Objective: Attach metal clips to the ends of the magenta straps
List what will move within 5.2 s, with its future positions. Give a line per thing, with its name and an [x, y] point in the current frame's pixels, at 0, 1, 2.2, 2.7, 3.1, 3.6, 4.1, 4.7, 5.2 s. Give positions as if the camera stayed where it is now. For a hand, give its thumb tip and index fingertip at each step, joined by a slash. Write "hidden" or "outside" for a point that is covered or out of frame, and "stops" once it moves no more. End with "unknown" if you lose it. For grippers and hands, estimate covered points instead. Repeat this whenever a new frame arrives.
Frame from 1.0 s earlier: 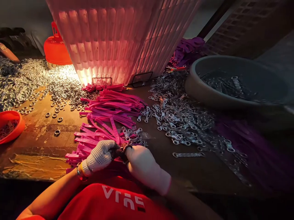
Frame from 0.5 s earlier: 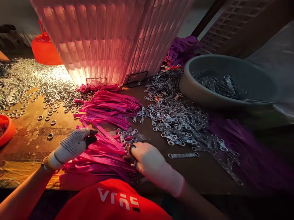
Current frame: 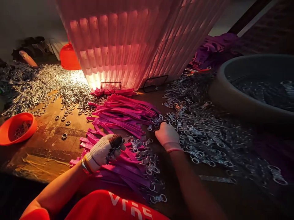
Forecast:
metal clip: [156, 125] [135, 159] [148, 153] [152, 139] [145, 146] [136, 156] [128, 169] hidden hidden
magenta strap: hidden hidden hidden hidden [132, 145] [115, 138] [113, 145] hidden hidden
left hand: [123, 137]/[123, 143] [131, 162]/[127, 167] [140, 145]/[139, 152] [144, 136]/[138, 136] [138, 136]/[136, 141] [133, 163]/[129, 169] [125, 171]/[125, 177] [110, 155]/[111, 149] [139, 158]/[144, 157]
right hand: [160, 132]/[160, 130] [138, 160]/[132, 150] [149, 157]/[147, 161] [157, 149]/[148, 141] [155, 157]/[144, 144] [144, 165]/[138, 167] [139, 181]/[136, 175] [168, 150]/[167, 147] [175, 131]/[172, 128]

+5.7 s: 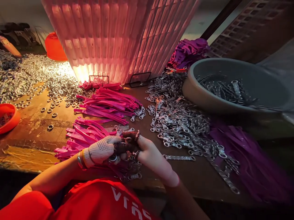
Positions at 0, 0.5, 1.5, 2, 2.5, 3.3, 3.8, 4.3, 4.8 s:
metal clip: [128, 141] [121, 144] [100, 134] [99, 139] [99, 144] [109, 142] [112, 146] [134, 127] [131, 128]
handful of metal rings: [113, 157] [103, 159] [86, 155] [89, 154] [93, 152] [93, 158] [96, 157] hidden hidden
left hand: [129, 146]/[127, 153] [121, 148]/[119, 154] [98, 137]/[100, 144] unknown
right hand: [128, 149]/[120, 136] [124, 147]/[120, 134] [100, 137]/[101, 131] [95, 141]/[93, 130] [107, 149]/[94, 138] [111, 148]/[104, 137] [118, 150]/[118, 153] [136, 129]/[134, 134] [136, 137]/[129, 128]

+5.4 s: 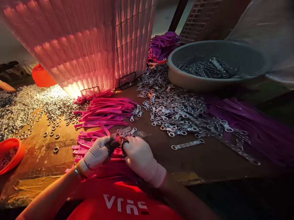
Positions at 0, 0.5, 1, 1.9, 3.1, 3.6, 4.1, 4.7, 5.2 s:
metal clip: [122, 142] [119, 149] [123, 157] hidden hidden hidden hidden hidden hidden
magenta strap: [108, 132] [107, 137] [110, 150] hidden hidden hidden hidden hidden hidden
metal clip: hidden hidden hidden [148, 119] [112, 148] [102, 133] [98, 140] [107, 147] [120, 153]
magenta strap: hidden hidden hidden hidden hidden [98, 128] [96, 131] [115, 148] [121, 138]
handful of metal rings: hidden hidden hidden [107, 156] [103, 166] [78, 160] [81, 155] [96, 168] hidden
left hand: [118, 143]/[115, 150] [116, 154]/[117, 158] [107, 156]/[112, 156] [112, 140]/[118, 137] [107, 145]/[108, 155] [79, 143]/[81, 141] [80, 140]/[84, 141] [99, 145]/[102, 156] [116, 161]/[119, 164]
right hand: [129, 151]/[125, 150] [131, 157]/[125, 155] [128, 162]/[126, 160] [146, 121]/[145, 120] [118, 151]/[119, 155] [105, 131]/[104, 132] [98, 140]/[100, 142] [121, 151]/[115, 152] [131, 156]/[128, 159]

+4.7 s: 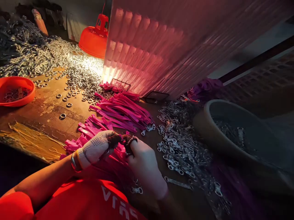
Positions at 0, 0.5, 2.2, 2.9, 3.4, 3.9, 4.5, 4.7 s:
metal clip: [124, 141] [130, 153] hidden hidden hidden hidden hidden hidden
magenta strap: [120, 144] [128, 139] [124, 144] hidden hidden hidden hidden hidden
metal clip: hidden hidden [151, 134] [126, 144] [125, 142] [119, 144] [115, 124] [114, 134]
handful of metal rings: [107, 153] hidden hidden [103, 153] [102, 157] [106, 153] [91, 137] [94, 138]
left hand: [122, 136]/[117, 146] [126, 157]/[126, 161] unknown
right hand: [133, 151]/[127, 149] [140, 161]/[134, 162] [150, 139]/[150, 137] [130, 149]/[125, 135] [128, 149]/[123, 143] [123, 152]/[122, 152] [118, 126]/[117, 128] [116, 135]/[116, 139]

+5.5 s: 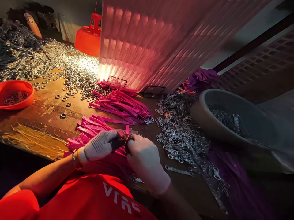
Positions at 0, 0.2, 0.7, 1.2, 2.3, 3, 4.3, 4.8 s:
metal clip: [126, 139] [129, 141] [126, 146] [138, 147] hidden hidden hidden hidden
magenta strap: [127, 130] [126, 131] [125, 133] [120, 137] hidden hidden hidden hidden
metal clip: hidden hidden hidden hidden [162, 136] [133, 141] [134, 134] [136, 139]
left hand: [125, 143]/[120, 149] [124, 146]/[126, 151] [118, 147]/[119, 152] unknown
right hand: [134, 148]/[129, 149] [139, 152]/[131, 146] [135, 155]/[130, 155] [143, 148]/[141, 145] [163, 137]/[160, 135] [140, 152]/[138, 154] [138, 142]/[131, 133] [139, 150]/[134, 149]

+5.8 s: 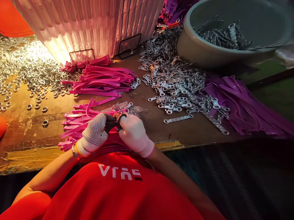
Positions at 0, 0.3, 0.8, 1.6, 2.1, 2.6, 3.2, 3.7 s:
magenta strap: [90, 108] [88, 109] [86, 110] [110, 114] hidden hidden hidden hidden
metal clip: hidden hidden hidden hidden [132, 103] [102, 115] [106, 117] [122, 111]
handful of metal rings: hidden hidden hidden [88, 132] [102, 117] [100, 118] hidden hidden
left hand: [110, 122]/[111, 120] [111, 121]/[111, 125] [108, 125]/[109, 129] [98, 108]/[102, 114] [104, 100]/[104, 103] [98, 98]/[104, 106] [103, 121]/[101, 125] [112, 107]/[116, 109]
right hand: [124, 126]/[119, 124] [123, 124]/[117, 122] [122, 128]/[119, 126] [151, 105]/[147, 102] [136, 105]/[127, 101] [104, 117]/[99, 112] [113, 123]/[112, 122] [125, 112]/[127, 117]

